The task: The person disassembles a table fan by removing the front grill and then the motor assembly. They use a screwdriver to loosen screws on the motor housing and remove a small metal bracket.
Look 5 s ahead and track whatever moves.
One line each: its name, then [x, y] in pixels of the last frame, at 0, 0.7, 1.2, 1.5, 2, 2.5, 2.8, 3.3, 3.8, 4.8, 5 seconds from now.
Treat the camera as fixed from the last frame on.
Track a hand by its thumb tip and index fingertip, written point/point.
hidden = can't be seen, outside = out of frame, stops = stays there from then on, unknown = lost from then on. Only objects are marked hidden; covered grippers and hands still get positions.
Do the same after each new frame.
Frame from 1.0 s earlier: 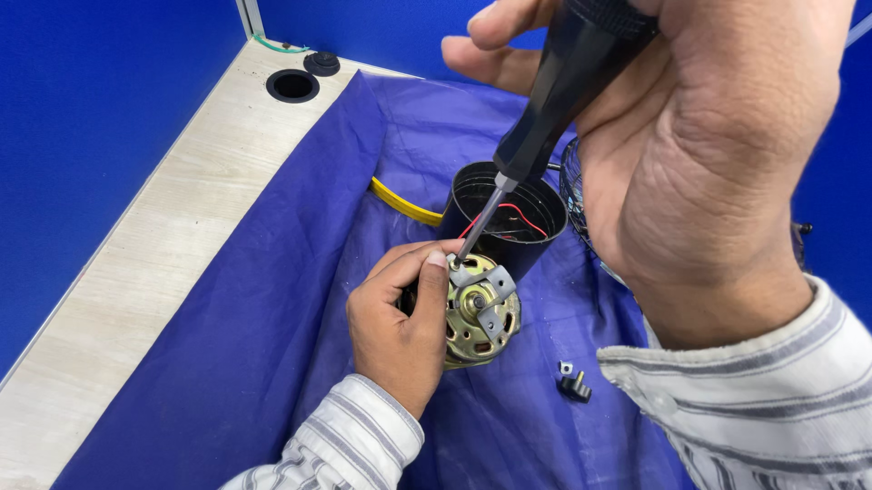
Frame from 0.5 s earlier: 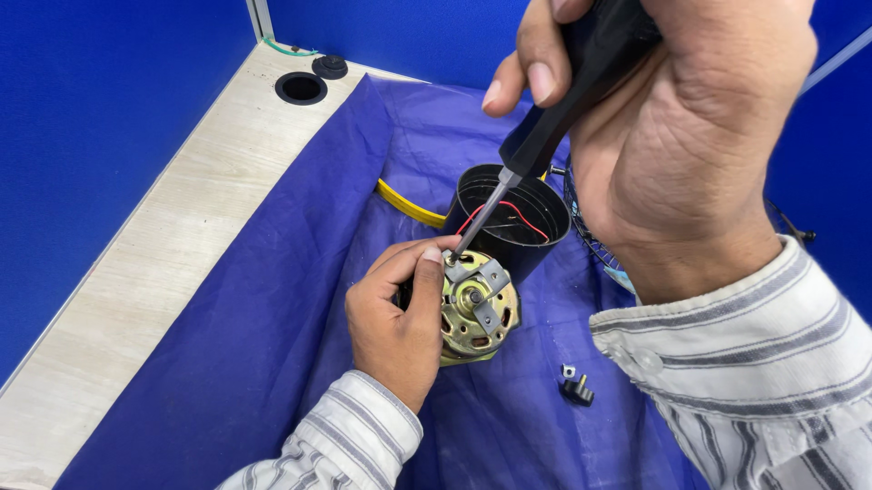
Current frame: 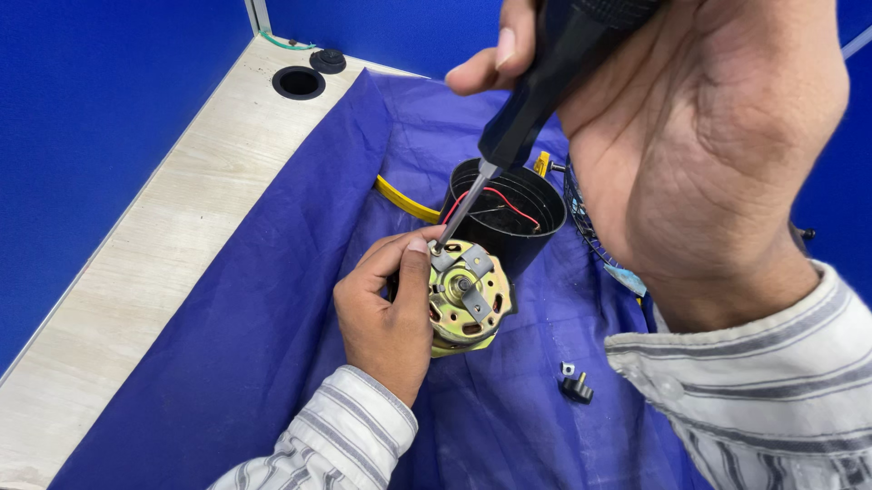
black-handled screwdriver: [518, 122] [520, 124] [520, 144] [517, 132] [521, 134] [544, 133] [532, 136] [567, 162] [590, 139] [550, 159] [548, 153]
brass-colored fan motor: [459, 294] [447, 289] [462, 294] [459, 293] [442, 278] [465, 295] [458, 290] [469, 302] stops
left hand: [419, 241]/[442, 233] [407, 239]/[429, 229] [421, 240]/[443, 233] [419, 240]/[442, 232] [393, 231]/[418, 220] [428, 243]/[451, 236] [418, 240]/[443, 234] [436, 250]/[455, 243] stops
right hand: outside [572, 15]/[530, 48] outside/[562, 34] outside/[591, 30] [587, 22]/[589, 37] outside outside outside [691, 2]/outside outside/[671, 87] outside/[689, 87]

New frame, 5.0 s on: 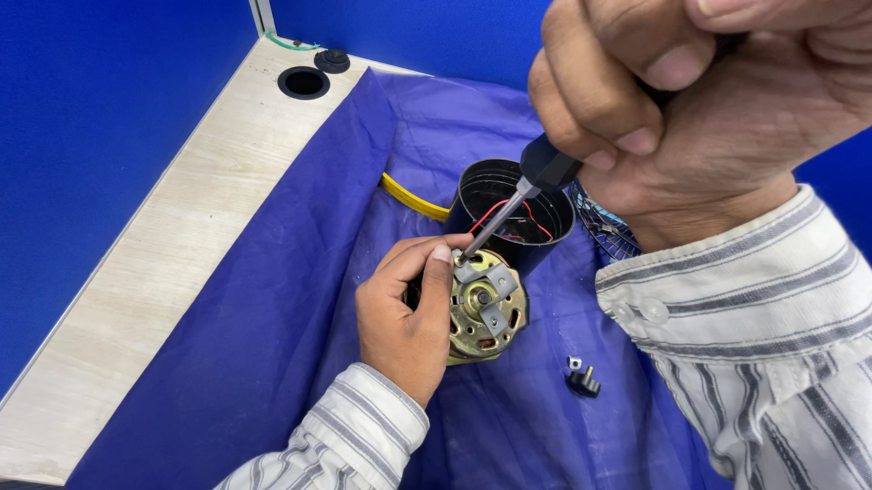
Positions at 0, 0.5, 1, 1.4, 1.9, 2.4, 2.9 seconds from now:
black-handled screwdriver: [561, 152] [594, 137] [596, 149] [580, 145] [587, 148] [586, 152] [594, 162]
right hand: outside/[707, 84] outside/[769, 78] [808, 6]/[765, 91] outside/[730, 80] outside/[756, 85] outside/[754, 91] [826, 3]/[779, 94]

